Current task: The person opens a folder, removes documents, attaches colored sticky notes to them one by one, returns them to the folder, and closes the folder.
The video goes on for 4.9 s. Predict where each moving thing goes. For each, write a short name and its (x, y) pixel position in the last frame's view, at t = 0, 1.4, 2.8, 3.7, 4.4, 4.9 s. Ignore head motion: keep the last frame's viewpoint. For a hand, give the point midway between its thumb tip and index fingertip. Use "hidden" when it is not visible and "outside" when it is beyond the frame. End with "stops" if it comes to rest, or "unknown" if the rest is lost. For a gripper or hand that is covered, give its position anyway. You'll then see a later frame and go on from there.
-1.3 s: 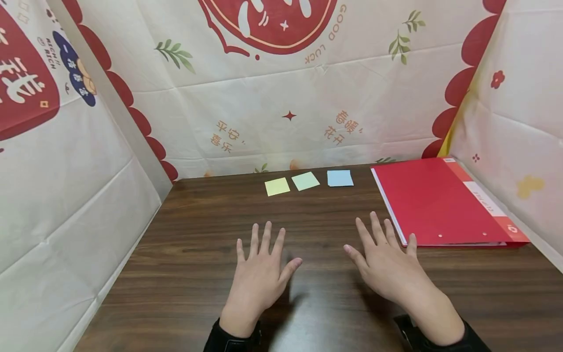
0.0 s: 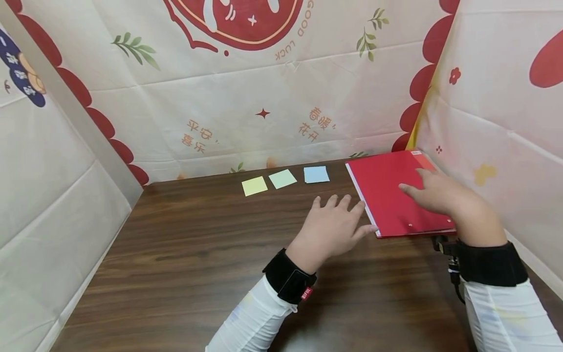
red clip folder: (401, 194) (403, 199) (368, 224) (336, 250) (311, 260) (304, 258)
left hand: (378, 217) (386, 251) (350, 259) (298, 259) (286, 238) (293, 229)
right hand: (418, 180) (425, 221) (361, 270) (349, 260) (345, 267) (334, 285)

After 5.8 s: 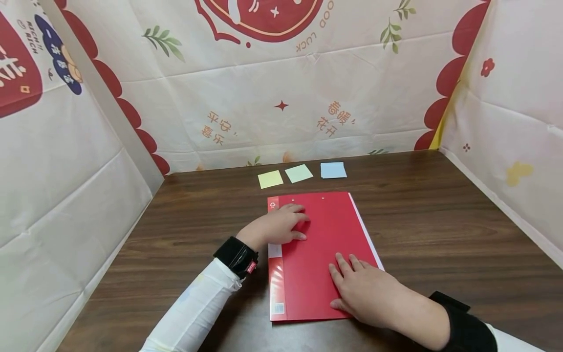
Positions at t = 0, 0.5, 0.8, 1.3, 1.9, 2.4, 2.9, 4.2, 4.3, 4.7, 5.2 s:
red clip folder: (322, 252) (321, 251) (321, 251) (326, 245) (306, 237) (273, 250) stops
left hand: (316, 230) (342, 288) (344, 296) (347, 290) (325, 297) (272, 274) (237, 269) (294, 288) (294, 287) (292, 282) (294, 281)
right hand: (340, 290) (340, 291) (343, 291) (396, 235) (361, 275) (363, 274) (364, 274) (364, 275) (364, 275) (343, 250) (289, 244)

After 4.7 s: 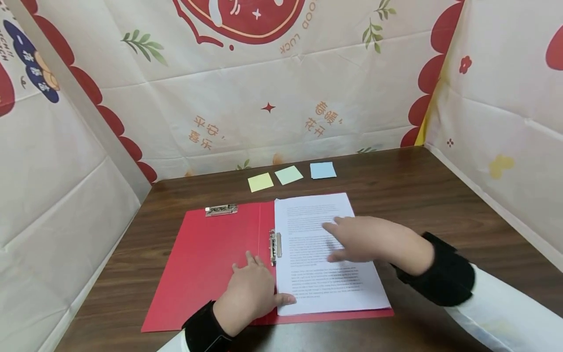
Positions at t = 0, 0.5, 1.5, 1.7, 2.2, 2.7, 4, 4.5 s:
left hand: (285, 284) (287, 284) (289, 283) (289, 283) (287, 281) (287, 280) (285, 279) (278, 268)
right hand: (335, 249) (281, 246) (284, 257) (284, 256) (279, 235) (282, 218) (301, 290) (303, 289)

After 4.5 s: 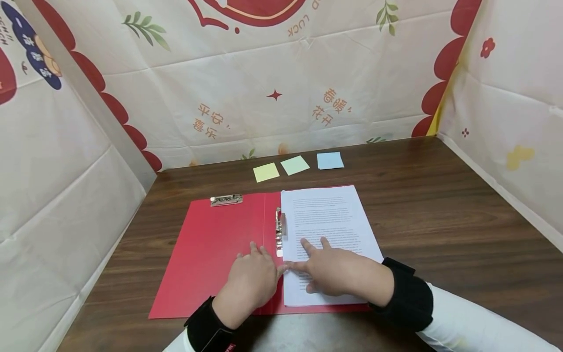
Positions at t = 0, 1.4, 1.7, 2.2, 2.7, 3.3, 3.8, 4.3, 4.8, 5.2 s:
red clip folder: (269, 246) (269, 246) (269, 246) (269, 247) (236, 246) (149, 234) (131, 229) stops
stack of printed white documents: (329, 242) (397, 223) (398, 222) (398, 222) (398, 222) (395, 225) (392, 228) (387, 231) (346, 239) (322, 247)
left hand: (284, 261) (284, 263) (246, 253) (188, 272) (147, 239) (65, 214) (50, 202) (44, 200) (248, 217) (310, 232)
right hand: (310, 282) (383, 254) (385, 254) (384, 252) (386, 253) (384, 257) (380, 260) (375, 264) (334, 278) (312, 282)

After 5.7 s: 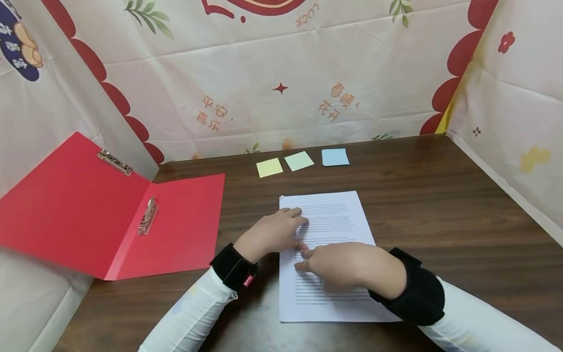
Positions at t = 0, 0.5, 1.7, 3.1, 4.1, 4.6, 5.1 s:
blue sticky note pad: (335, 157) (335, 157) (333, 159) (330, 211) (328, 215) stops
left hand: (317, 234) (318, 236) (316, 240) (321, 192) stops
right hand: (320, 281) (327, 230) (349, 154) (343, 198) (329, 202) stops

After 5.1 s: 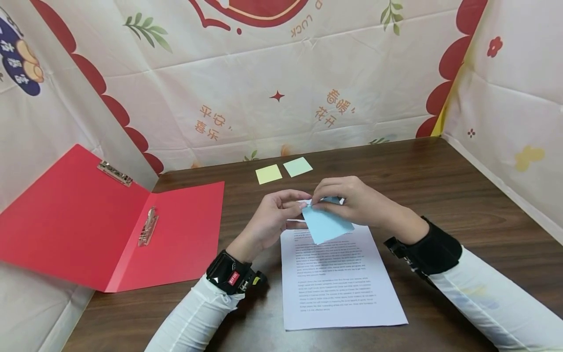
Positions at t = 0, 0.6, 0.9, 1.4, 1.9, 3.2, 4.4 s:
blue sticky note pad: (326, 222) (320, 230) (318, 231) (308, 230) (298, 215) (304, 222) (319, 217)
single blue sticky note: hidden (327, 230) (328, 230) (333, 227) (341, 227) (329, 269) (329, 265)
left hand: (317, 202) (313, 207) (315, 203) (313, 215) (297, 201) (304, 207) (313, 203)
right hand: (325, 208) (322, 217) (323, 217) (328, 212) (342, 212) (327, 254) (345, 210)

